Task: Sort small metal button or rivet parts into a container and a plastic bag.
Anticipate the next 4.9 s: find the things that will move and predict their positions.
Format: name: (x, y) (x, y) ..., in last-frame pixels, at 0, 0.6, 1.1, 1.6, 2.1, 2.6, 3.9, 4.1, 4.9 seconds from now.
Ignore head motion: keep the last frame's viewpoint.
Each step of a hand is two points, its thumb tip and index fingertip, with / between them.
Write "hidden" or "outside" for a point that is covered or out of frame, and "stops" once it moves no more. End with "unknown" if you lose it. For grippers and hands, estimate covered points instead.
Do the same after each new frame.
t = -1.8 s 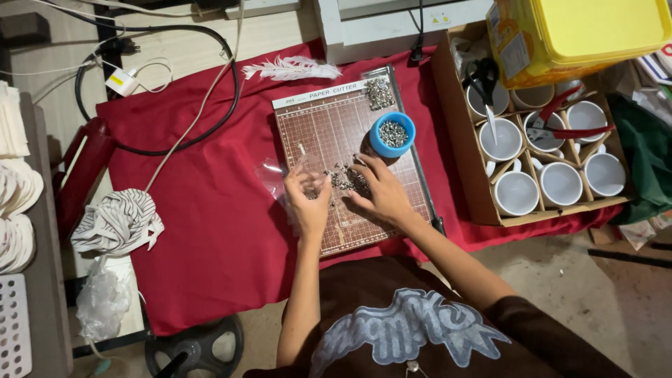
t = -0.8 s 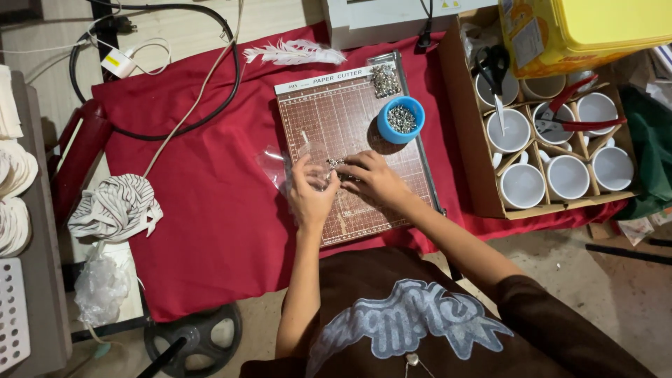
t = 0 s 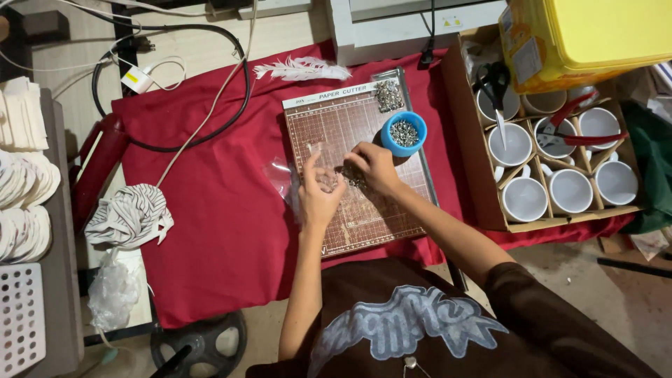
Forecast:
small clear plastic bag: (322, 171) (321, 167) (328, 166) (330, 167) (337, 165) (346, 167) (347, 167) (346, 167) (350, 173)
bunch of small silver rivets: (355, 170) (368, 164) (367, 163) (372, 161) (367, 135) (360, 145) (347, 173) (346, 173) (351, 177)
left hand: (340, 178)/(317, 153) (339, 173)/(318, 147) (345, 173)/(328, 145) (345, 172)/(331, 148) (347, 179)/(336, 153) (354, 186)/(343, 148) (360, 182)/(346, 151) (361, 182)/(345, 147) (369, 182)/(345, 163)
right hand: (346, 157)/(354, 158) (368, 136)/(369, 146) (366, 144)/(363, 153) (372, 142)/(360, 148) (366, 121)/(349, 129) (352, 145)/(346, 151) (351, 146)/(340, 152) (355, 149)/(338, 154) (353, 160)/(340, 158)

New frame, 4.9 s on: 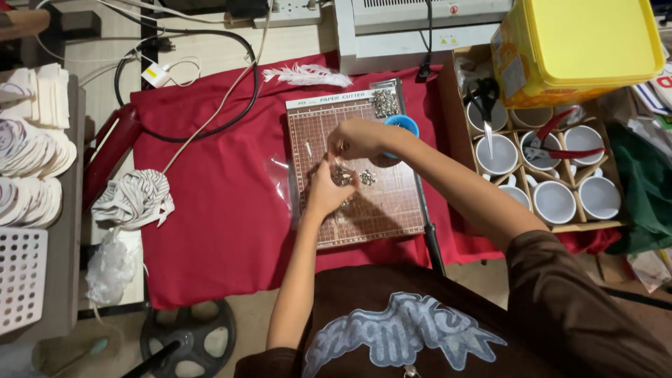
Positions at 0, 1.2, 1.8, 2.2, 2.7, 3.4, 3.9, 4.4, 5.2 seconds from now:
small clear plastic bag: (341, 172) (347, 172) (327, 156) (305, 161) (312, 163) (324, 168) (315, 158) (298, 162) (295, 165)
bunch of small silver rivets: (342, 176) (349, 176) (325, 164) (306, 174) (312, 175) (325, 174) (314, 171) (299, 176) (296, 179)
left hand: (359, 181)/(338, 164) (365, 182)/(344, 147) (338, 153)/(329, 146) (315, 160)/(303, 158) (326, 167)/(311, 159) (339, 170)/(323, 157) (333, 166)/(314, 159) (314, 168)/(298, 160) (310, 169)/(295, 163)
right hand: (345, 158)/(332, 157) (341, 162)/(332, 156) (325, 144)/(321, 128) (351, 186)/(351, 160) (354, 175)/(347, 167) (334, 150)/(323, 142) (339, 141)/(333, 126) (349, 191)/(354, 167) (317, 192)/(318, 181)

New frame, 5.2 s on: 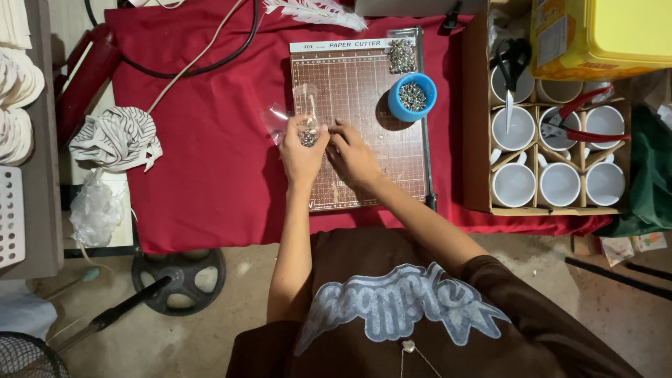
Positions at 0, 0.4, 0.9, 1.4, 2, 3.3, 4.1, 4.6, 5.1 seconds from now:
small clear plastic bag: (307, 120) (308, 120) (311, 123) (330, 124) (345, 128) (342, 134) (347, 135) (331, 130) (300, 125)
bunch of small silver rivets: (307, 136) (309, 138) (312, 140) (329, 140) (342, 142) (340, 143) (344, 143) (329, 141) (304, 138)
left hand: (323, 127)/(307, 117) (325, 129)/(308, 119) (327, 133)/(311, 121) (344, 135)/(331, 124) (360, 138)/(345, 128) (353, 144)/(344, 123) (357, 149)/(347, 128) (346, 142)/(333, 124) (314, 130)/(306, 120)
right hand: (327, 152)/(330, 140) (327, 150)/(333, 141) (354, 109)/(364, 121) (376, 103)/(378, 116) (373, 115)/(372, 120) (362, 108)/(356, 96) (350, 103)/(347, 111) (364, 79)/(358, 71) (345, 116)/(366, 90)

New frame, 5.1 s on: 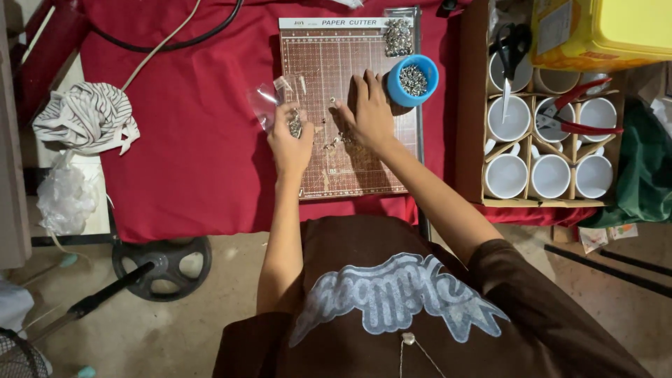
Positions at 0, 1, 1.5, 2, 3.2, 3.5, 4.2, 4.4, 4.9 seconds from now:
small clear plastic bag: (291, 110) (279, 114) (288, 119) (279, 115) (299, 116) (325, 122) (340, 123) stops
bunch of small silver rivets: (295, 125) (287, 131) (295, 133) (287, 130) (303, 134) (325, 134) (337, 130) stops
left hand: (305, 116)/(297, 106) (298, 119)/(293, 111) (306, 119)/(300, 112) (295, 124)/(291, 113) (313, 123)/(309, 115) (335, 130)/(331, 118) (347, 135)/(337, 117) stops
right hand: (338, 102)/(359, 74) (327, 140)/(320, 108) (330, 167)/(350, 113) (328, 145)/(320, 132) (342, 128)/(351, 125) (352, 86)/(358, 107) (339, 84)/(358, 90) (333, 88)/(354, 92) (330, 75)/(351, 95)

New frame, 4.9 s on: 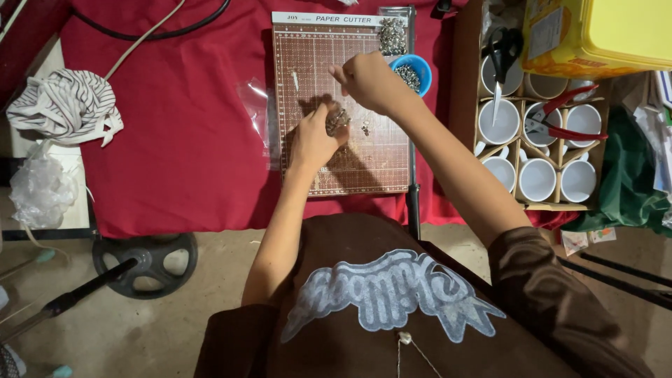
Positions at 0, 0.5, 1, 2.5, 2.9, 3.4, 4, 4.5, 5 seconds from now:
small clear plastic bag: (337, 118) (337, 118) (336, 119) (313, 127) (317, 125) (320, 115) (306, 122) (302, 122) (316, 118)
bunch of small silver rivets: (336, 122) (336, 125) (335, 123) (313, 131) (316, 129) (320, 121) (308, 130) (302, 129) (317, 126)
left hand: (347, 129)/(335, 109) (350, 134)/(338, 114) (346, 131)/(332, 115) (329, 130)/(314, 116) (331, 129)/(316, 116) (343, 125)/(329, 107) (329, 129)/(311, 116) (322, 124)/(307, 113) (338, 123)/(323, 111)
right hand: (329, 69)/(348, 91) (332, 71)/(341, 94) (333, 80)/(340, 97) (370, 211)/(351, 204) (375, 206)/(359, 201) (352, 107)/(352, 94) (331, 150)/(337, 109) (348, 144)/(346, 134) (371, 134)/(362, 125)

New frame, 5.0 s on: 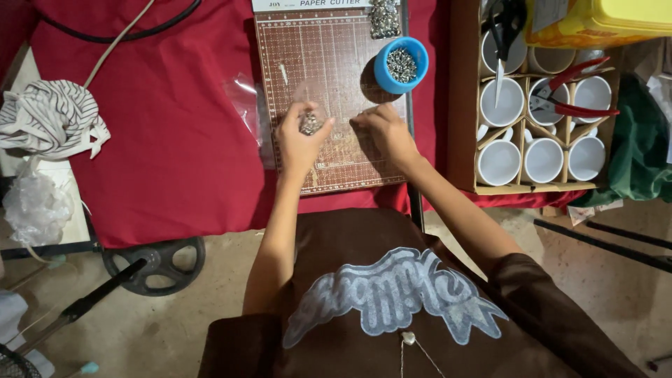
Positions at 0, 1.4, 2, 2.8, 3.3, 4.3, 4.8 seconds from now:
small clear plastic bag: (308, 116) (313, 103) (315, 104) (321, 105) (329, 113) (343, 91) (289, 77)
round blue container of rivets: (401, 65) (401, 65) (401, 65) (401, 65) (401, 65) (401, 65) (387, 99)
bunch of small silver rivets: (309, 124) (320, 112) (321, 115) (324, 111) (330, 118) (344, 95) (290, 80)
left hand: (331, 119)/(315, 107) (329, 122)/(319, 88) (322, 110)/(316, 88) (330, 110)/(325, 90) (325, 103)/(324, 89) (338, 101)/(338, 84) (293, 90)/(288, 77)
right hand: (367, 128)/(357, 120) (379, 147)/(378, 113) (367, 122)/(361, 117) (328, 86)/(306, 65) (331, 104)/(334, 86) (377, 85)/(369, 56) (390, 130)/(395, 117)

